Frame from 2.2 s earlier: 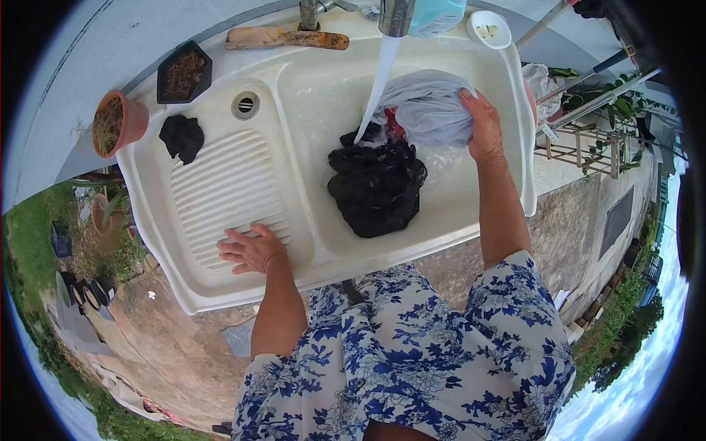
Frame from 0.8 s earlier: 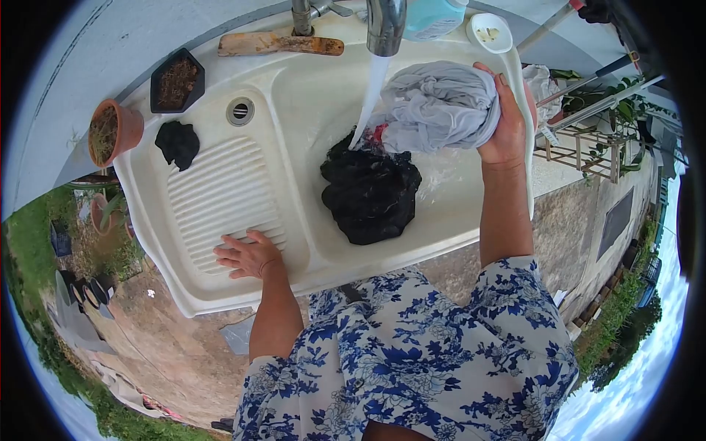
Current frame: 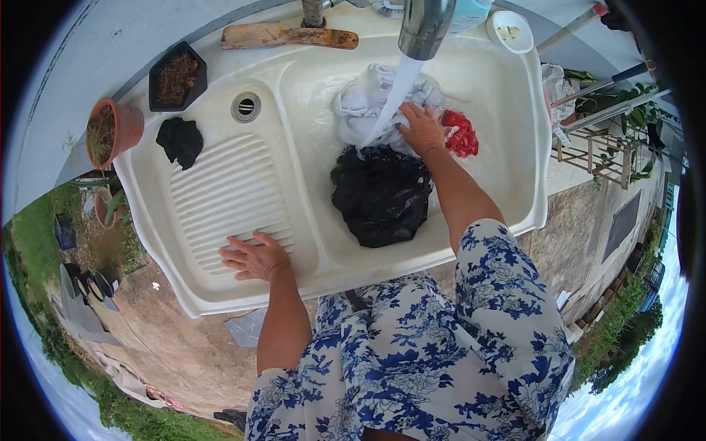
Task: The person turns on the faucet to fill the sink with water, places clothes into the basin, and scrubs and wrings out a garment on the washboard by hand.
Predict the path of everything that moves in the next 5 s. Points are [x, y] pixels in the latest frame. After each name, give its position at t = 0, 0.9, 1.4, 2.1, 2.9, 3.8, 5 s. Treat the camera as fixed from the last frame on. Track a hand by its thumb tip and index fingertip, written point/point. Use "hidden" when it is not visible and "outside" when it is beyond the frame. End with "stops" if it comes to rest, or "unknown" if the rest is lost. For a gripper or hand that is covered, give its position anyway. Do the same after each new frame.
light gray printed shirt: [384, 108] [393, 116] [393, 116] [360, 115] [440, 116] [409, 135] [384, 119]
small red cloth: [460, 133] [460, 133] [441, 152] [474, 160] stops
right hand: [394, 133]/[392, 112] [462, 117]/[467, 113] [445, 144]/[442, 144] [381, 140]/[388, 103] [481, 113]/[471, 115] [415, 117]/[422, 116] [391, 144]/[400, 116]

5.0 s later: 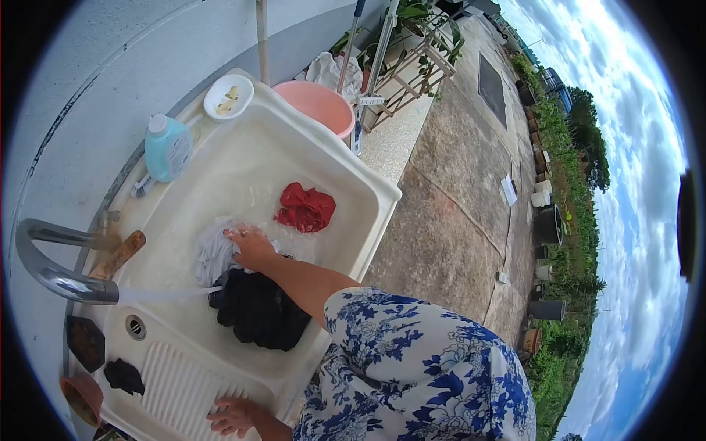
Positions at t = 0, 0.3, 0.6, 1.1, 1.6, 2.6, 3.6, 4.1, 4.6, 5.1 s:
light gray printed shirt: [218, 251] [217, 252] [230, 251] [223, 240] [211, 254] [201, 233] [187, 261] stops
large black garment: [260, 309] [260, 309] [260, 309] [260, 309] [260, 309] [260, 309] [273, 279] [254, 263] [234, 263] [245, 268]
right hand: [234, 267]/[223, 241] [245, 269]/[226, 250] [233, 234]/[229, 232] [246, 238]/[254, 222] [241, 204]/[234, 197] [229, 256]/[226, 232] [256, 276]/[246, 261] [251, 265]/[250, 247] [231, 299]/[220, 273] [184, 247]/[178, 238]

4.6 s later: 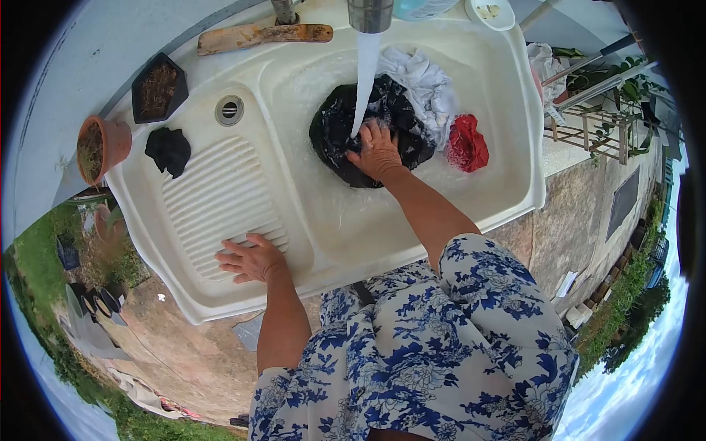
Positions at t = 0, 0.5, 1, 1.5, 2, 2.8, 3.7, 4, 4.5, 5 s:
light gray printed shirt: [426, 86] [426, 86] [426, 86] [426, 86] [403, 77] [449, 104] [407, 110] [422, 135] [467, 156] [187, 264]
large black garment: [366, 129] [363, 149] stops
right hand: [348, 155]/[359, 126] [369, 76]/[366, 65] [351, 1]/[337, 6] outside [396, 111]/[411, 87] [531, 76]/[501, 64] [415, 132]/[418, 117] [448, 104]/[433, 110] [633, 194]/[597, 125] [219, 223]/[221, 204]

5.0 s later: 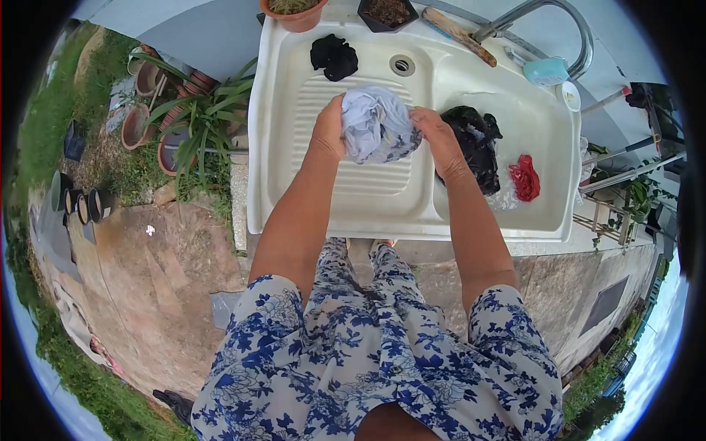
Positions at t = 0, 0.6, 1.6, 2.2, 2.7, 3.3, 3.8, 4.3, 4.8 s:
light gray printed shirt: [377, 125] [351, 144] [354, 158] [369, 136] [375, 140] [386, 123] [383, 128] [379, 129] [378, 140]
left hand: [342, 89]/[366, 93] [373, 127]/[362, 120] [371, 162]/[364, 156] [368, 123]/[366, 115] [368, 130]/[366, 122] [374, 102]/[369, 91] [371, 106]/[368, 102] [373, 116]/[370, 106] [373, 130]/[370, 126]
right hand: [416, 117]/[410, 111] [377, 124]/[381, 116] [376, 155]/[377, 143] [373, 127]/[376, 117] [375, 133]/[378, 122] [378, 106]/[383, 98] [378, 113]/[383, 106] [376, 124]/[380, 114] [377, 141]/[381, 127]

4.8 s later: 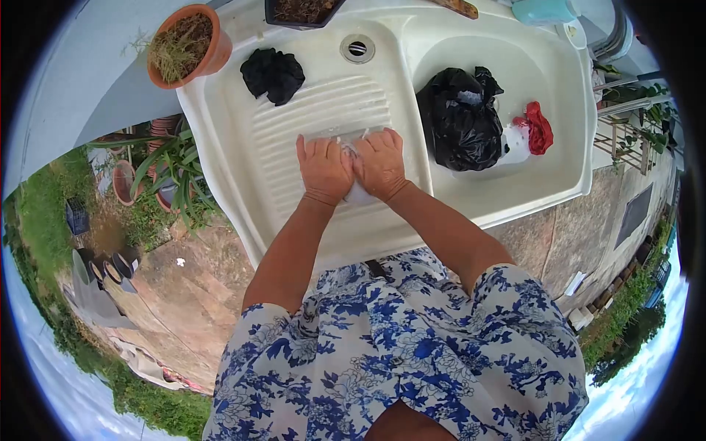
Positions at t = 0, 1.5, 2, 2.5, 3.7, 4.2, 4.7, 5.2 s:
light gray printed shirt: [353, 168] [354, 182] [350, 173] [349, 145] [326, 144] [344, 191] [336, 141] [336, 144]
left hand: [345, 152]/[340, 146] [358, 206]/[353, 188] [355, 194]/[344, 174] [341, 136]/[326, 118] unknown
right hand: [353, 161]/[353, 144] [363, 192]/[362, 176] [360, 190]/[362, 173] [358, 114]/[362, 108] [435, 79]/[435, 78] unknown

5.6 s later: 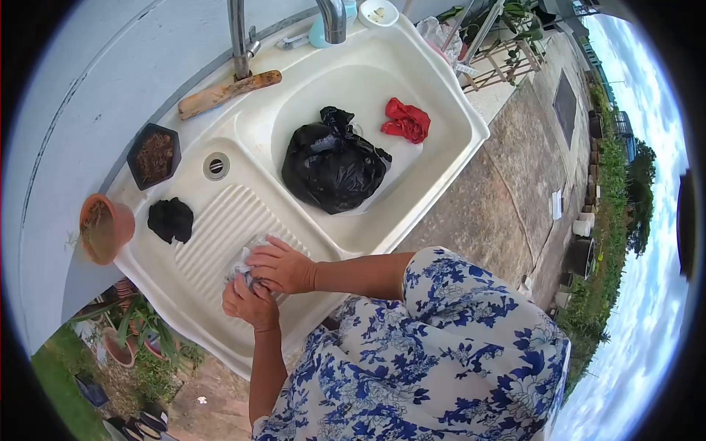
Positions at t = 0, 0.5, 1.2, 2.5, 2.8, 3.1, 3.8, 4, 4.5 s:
light gray printed shirt: [254, 270] [240, 259] [247, 259] [233, 253] [239, 256] [244, 265] [246, 269] [224, 247] [232, 256]
left hand: [254, 280]/[240, 274] [241, 271]/[225, 260] [232, 253]/[224, 249] [222, 237]/[203, 230] [228, 243]/[219, 236] [246, 261]/[230, 254] [263, 275]/[255, 272] [208, 230]/[197, 228] [242, 258]/[238, 256]
right hand: [267, 285]/[256, 275] [251, 270]/[247, 257] [247, 262]/[242, 250] [234, 239]/[230, 221] [237, 238]/[231, 227] [251, 258]/[243, 250] [256, 262]/[251, 255] [214, 223]/[208, 206] [246, 250]/[244, 248]

